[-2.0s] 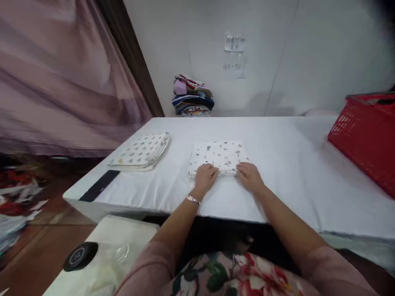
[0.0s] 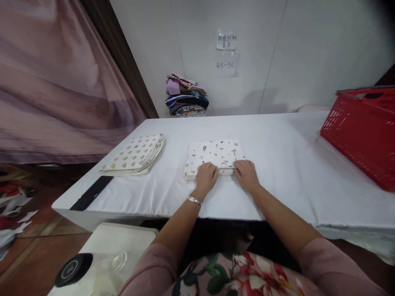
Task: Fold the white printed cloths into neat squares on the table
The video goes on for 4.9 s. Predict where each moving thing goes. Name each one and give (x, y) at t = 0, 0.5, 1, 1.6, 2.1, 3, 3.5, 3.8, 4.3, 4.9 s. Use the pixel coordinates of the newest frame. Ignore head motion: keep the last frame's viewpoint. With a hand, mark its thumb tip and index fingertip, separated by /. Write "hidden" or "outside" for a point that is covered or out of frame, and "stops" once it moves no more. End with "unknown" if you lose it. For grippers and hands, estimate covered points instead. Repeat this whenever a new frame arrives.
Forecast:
left hand: (217, 169)/(217, 171) (217, 172)/(219, 172) (216, 173)/(218, 172) (214, 175)/(217, 171) (213, 172)/(216, 171) (178, 178)/(182, 176) (189, 174)/(187, 178) (185, 174)/(184, 178) (186, 171)/(185, 171) (186, 166)/(185, 171)
right hand: (237, 169)/(232, 166) (242, 170)/(237, 168) (244, 173)/(237, 170) stops

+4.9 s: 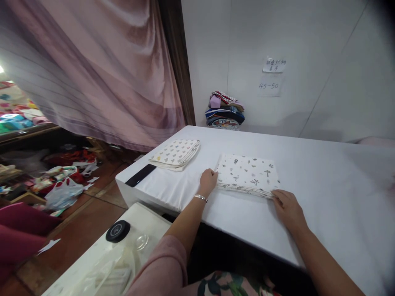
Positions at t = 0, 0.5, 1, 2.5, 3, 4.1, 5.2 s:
left hand: (216, 172)/(215, 177) (220, 168)/(217, 172) (220, 164)/(218, 168) (227, 164)/(224, 158) (227, 163)/(224, 158) (227, 165)/(225, 159) (232, 160)/(228, 154)
right hand: (274, 198)/(271, 192) (274, 198)/(271, 192) (274, 198)/(270, 192) (282, 183)/(280, 183) (269, 174)/(273, 179) (269, 165)/(271, 172) (268, 165)/(271, 170)

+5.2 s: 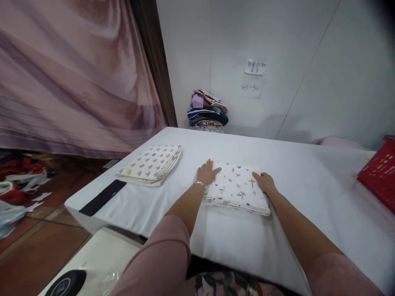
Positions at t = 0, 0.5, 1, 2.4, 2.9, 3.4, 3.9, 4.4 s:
left hand: (217, 170)/(214, 163) (217, 169)/(214, 162) (219, 167)/(215, 162) (204, 199)/(207, 199) (204, 200)/(208, 199) (204, 200)/(205, 200) (202, 203)/(206, 199) (201, 202)/(205, 199)
right hand: (254, 173)/(256, 177) (256, 178)/(257, 181) (262, 198)/(266, 196) (258, 209)/(253, 207) (258, 211)/(253, 206) (258, 210)/(253, 206) (258, 214)/(254, 206) (259, 214)/(254, 207)

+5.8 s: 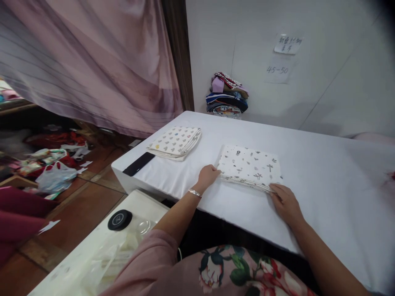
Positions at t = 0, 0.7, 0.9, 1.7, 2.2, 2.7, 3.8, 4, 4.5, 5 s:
white folded cloth with small dark prints: (249, 167) (249, 168) (251, 169) (258, 173) stops
left hand: (219, 172)/(216, 174) (216, 172)/(214, 173) (219, 174)/(217, 176) (224, 167)/(223, 170) (226, 157)/(224, 162) (228, 160)/(224, 158) (225, 153)/(223, 150) (228, 151)/(224, 149) (240, 170)/(240, 165) (247, 182)/(248, 175)
right hand: (272, 193)/(268, 186) (279, 182)/(282, 177) (278, 180)/(282, 171) (246, 179)/(244, 170) (233, 191)/(231, 179) (233, 195)/(227, 186) (228, 198)/(224, 185) (227, 197)/(224, 184) (241, 203)/(232, 196) (308, 189)/(303, 188)

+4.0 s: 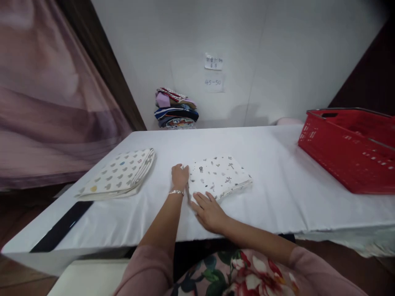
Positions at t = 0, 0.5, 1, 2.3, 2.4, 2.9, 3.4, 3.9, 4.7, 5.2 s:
left hand: (187, 166)/(184, 164) (203, 181)/(203, 175) (212, 191)/(211, 182) (211, 191)/(210, 183) (211, 190)/(210, 183) (211, 191)/(210, 183) (211, 191)/(210, 183) (214, 195)/(214, 186) (213, 195)/(214, 187) (214, 199)/(215, 192)
right hand: (196, 216)/(190, 203) (210, 215)/(200, 212) (258, 177)/(255, 177) (256, 178)/(255, 175) (256, 182)/(253, 176) (252, 180)/(248, 177) (253, 180)/(250, 179) (253, 183)/(249, 177) (252, 181)/(246, 179) (246, 183)/(240, 182)

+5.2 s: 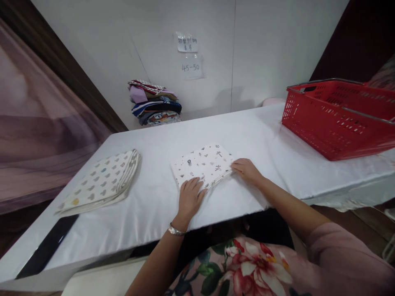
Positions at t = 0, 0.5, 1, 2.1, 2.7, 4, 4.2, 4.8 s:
white folded cloth with small dark prints: (204, 166) (204, 166) (204, 166) (210, 170) (218, 167) stops
left hand: (204, 190)/(204, 183) (204, 190)/(204, 183) (204, 190)/(204, 183) (195, 194)/(191, 187) (186, 183)/(185, 175) (184, 181)/(185, 171) (185, 181)/(189, 173) (184, 183)/(191, 176)
right hand: (234, 169)/(228, 169) (233, 169)/(228, 170) (235, 170)/(230, 170) (235, 159)/(235, 151) (215, 194)/(210, 183) (217, 201)/(208, 188) (214, 198)/(209, 189) (204, 190)/(203, 187)

